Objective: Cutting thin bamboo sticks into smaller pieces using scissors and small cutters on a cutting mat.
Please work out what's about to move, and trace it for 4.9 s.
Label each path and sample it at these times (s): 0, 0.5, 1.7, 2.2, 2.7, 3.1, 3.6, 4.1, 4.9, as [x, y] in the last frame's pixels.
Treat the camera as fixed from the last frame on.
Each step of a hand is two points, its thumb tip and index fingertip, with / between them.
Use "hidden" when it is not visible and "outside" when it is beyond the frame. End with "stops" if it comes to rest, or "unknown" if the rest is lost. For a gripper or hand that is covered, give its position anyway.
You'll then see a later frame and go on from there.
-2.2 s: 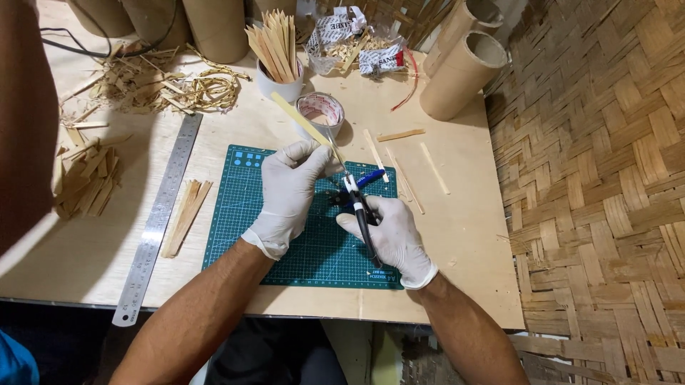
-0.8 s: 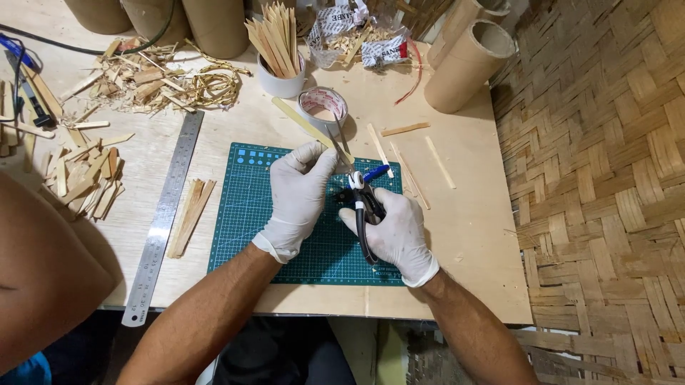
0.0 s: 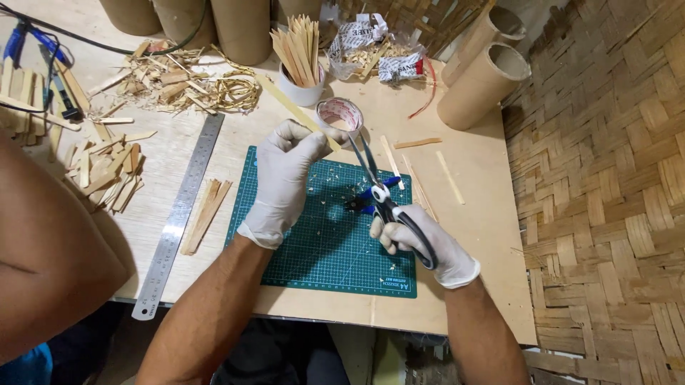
black and white scissors: [381, 196] [370, 203] [370, 197] [377, 196] [378, 195] [372, 195] [373, 194] [372, 194] [366, 198]
flat pale bamboo stick: [300, 113] [320, 103] [337, 101] [361, 122] [366, 123] [362, 121] [360, 120] [362, 120] [367, 122]
left hand: [328, 135]/[320, 141] [332, 125]/[326, 114] [343, 141]/[345, 138] [361, 160]/[363, 154] [366, 163]/[367, 158] [360, 161]/[359, 157] [359, 162]/[358, 157] [364, 160]/[365, 147] [366, 170]/[364, 163]
right hand: [378, 227]/[374, 241] [373, 237]/[374, 261] [367, 228]/[370, 249] [374, 223]/[375, 246] [371, 226]/[382, 251] [366, 224]/[384, 248] [364, 227]/[390, 249] [365, 227]/[383, 247] [358, 230]/[370, 243]

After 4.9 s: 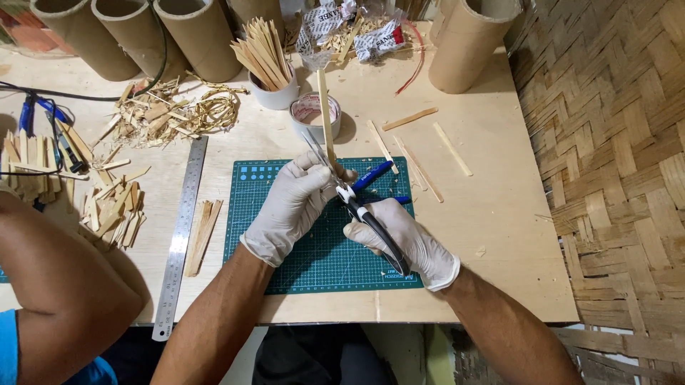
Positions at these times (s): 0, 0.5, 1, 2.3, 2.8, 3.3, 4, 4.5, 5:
black and white scissors: [347, 195] [346, 194] [345, 193] [419, 193] [421, 189] [417, 185] [396, 190] [342, 221] [408, 179]
flat pale bamboo stick: [325, 118] [327, 118] [322, 119] [326, 188] [328, 191] [329, 190] [338, 200] [326, 185] [318, 177]
left hand: [335, 167]/[334, 160] [335, 167]/[335, 161] [328, 165]/[338, 154] [362, 188]/[353, 187] [360, 187]/[352, 189] [362, 186]/[355, 187] [361, 186]/[361, 188] [349, 182]/[346, 188] [356, 180]/[352, 179]
right hand: [343, 229]/[359, 241] [340, 226]/[365, 241] [343, 224]/[358, 240] [365, 184]/[390, 187] [365, 183]/[389, 185] [365, 181]/[387, 183] [364, 188]/[374, 188] [345, 186]/[352, 191] [363, 181]/[373, 175]

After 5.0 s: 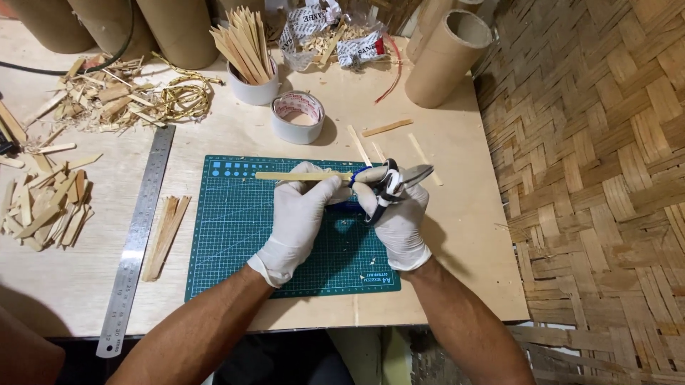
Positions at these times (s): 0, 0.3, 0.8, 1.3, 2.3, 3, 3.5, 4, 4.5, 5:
black and white scissors: [394, 184] [382, 187] [413, 147] [411, 144] [341, 188] [339, 185] [339, 189] stops
flat pale bamboo stick: [304, 176] [326, 185] [359, 216] [348, 202] [276, 130] [276, 128] [289, 137] [284, 141] stops
left hand: [343, 181]/[339, 181] [351, 186]/[347, 184] [366, 196]/[365, 193] [369, 195]/[375, 188] [297, 144]/[311, 139] [313, 147]/[318, 162] [327, 158]/[326, 175] [322, 157]/[325, 177] [325, 160]/[328, 178] [326, 162]/[330, 178]
right hand: [349, 183]/[360, 177] [355, 184]/[362, 183] [365, 182]/[374, 178] [377, 186]/[380, 176] [330, 229]/[334, 226] [323, 222]/[338, 222] [321, 225]/[345, 222] [326, 222]/[346, 228] [332, 220]/[343, 221] [331, 221]/[345, 221]

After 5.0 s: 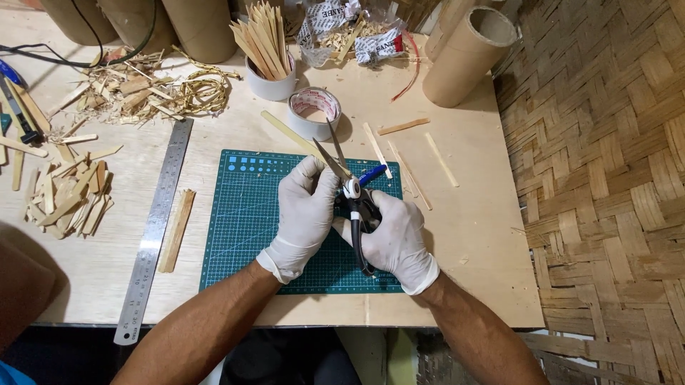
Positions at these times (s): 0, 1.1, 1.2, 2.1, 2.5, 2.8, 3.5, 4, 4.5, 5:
flat pale bamboo stick: [303, 142] [303, 139] [306, 131] [302, 109] [320, 112] [323, 113] [334, 105] [335, 112] stops
left hand: [343, 161]/[347, 177] [342, 158]/[348, 170] [347, 158]/[346, 169] [331, 148]/[333, 157] [340, 157]/[339, 161] [344, 157]/[341, 163] [344, 159]/[341, 163] [341, 167]/[346, 170] stops
right hand: [346, 220]/[361, 221] [349, 215]/[363, 217] [348, 210]/[362, 214] [353, 223]/[354, 230] [354, 231]/[367, 244] [353, 228]/[374, 248] [348, 219]/[371, 241] [345, 223]/[365, 246] stops

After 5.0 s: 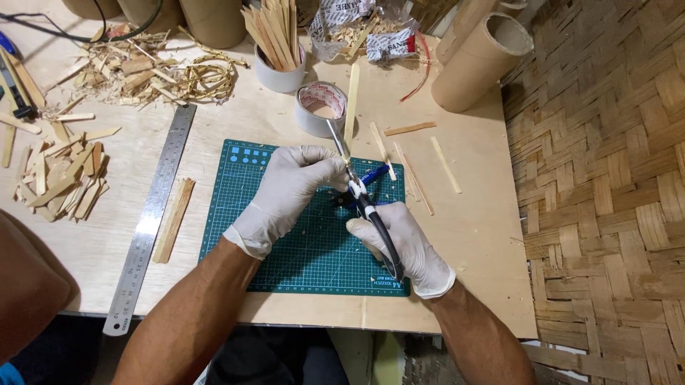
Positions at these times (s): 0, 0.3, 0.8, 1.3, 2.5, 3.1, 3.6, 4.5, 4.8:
black and white scissors: [356, 188] [359, 188] [364, 191] [332, 217] [320, 248] stops
flat pale bamboo stick: [350, 113] [352, 110] [358, 111] [243, 47] [367, 172] [363, 218] [361, 252] [335, 259] [307, 260]
left hand: [349, 170]/[354, 167] [357, 167]/[359, 167] [358, 167]/[361, 165] [296, 111]/[298, 113] [353, 176]/[362, 184] [374, 232]/[376, 192] [345, 258]/[362, 238] [324, 286]/[337, 239] [311, 243]/[325, 263]
right hand: [345, 223]/[371, 250] [346, 223]/[372, 251] [353, 237]/[350, 234] [345, 277]/[361, 239] [365, 173]/[373, 167] [390, 219]/[394, 228] [380, 253]/[386, 255] [383, 228]/[374, 219] [364, 213]/[362, 200]

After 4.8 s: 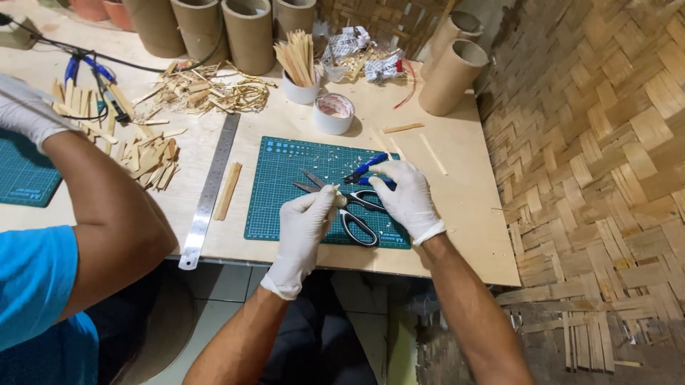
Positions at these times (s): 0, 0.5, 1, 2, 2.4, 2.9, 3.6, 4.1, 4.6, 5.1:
flat pale bamboo stick: [332, 198] [330, 194] [329, 207] [336, 187] [339, 187] [341, 191] [344, 194] [339, 198] [341, 198] [346, 201]
small blue-handled cutters: [361, 174] [361, 174] [361, 175] [375, 196] [364, 203] [363, 202] [363, 205] [355, 207] [371, 208] [372, 208]
left hand: [335, 185]/[344, 201] [345, 195]/[339, 195] [317, 186]/[332, 226] [334, 203]/[335, 170] [338, 206]/[338, 173] [341, 210]/[341, 175] [345, 211]/[344, 180] [340, 210]/[338, 187] [343, 214]/[342, 180] [345, 219]/[347, 186]
right hand: [371, 177]/[368, 167] [370, 182]/[368, 172] [382, 183]/[376, 170] [358, 212]/[378, 175] [353, 220]/[372, 186] [352, 216]/[371, 184] [352, 215]/[366, 188] [349, 216]/[349, 213] [363, 220]/[380, 190] [362, 218]/[377, 193]

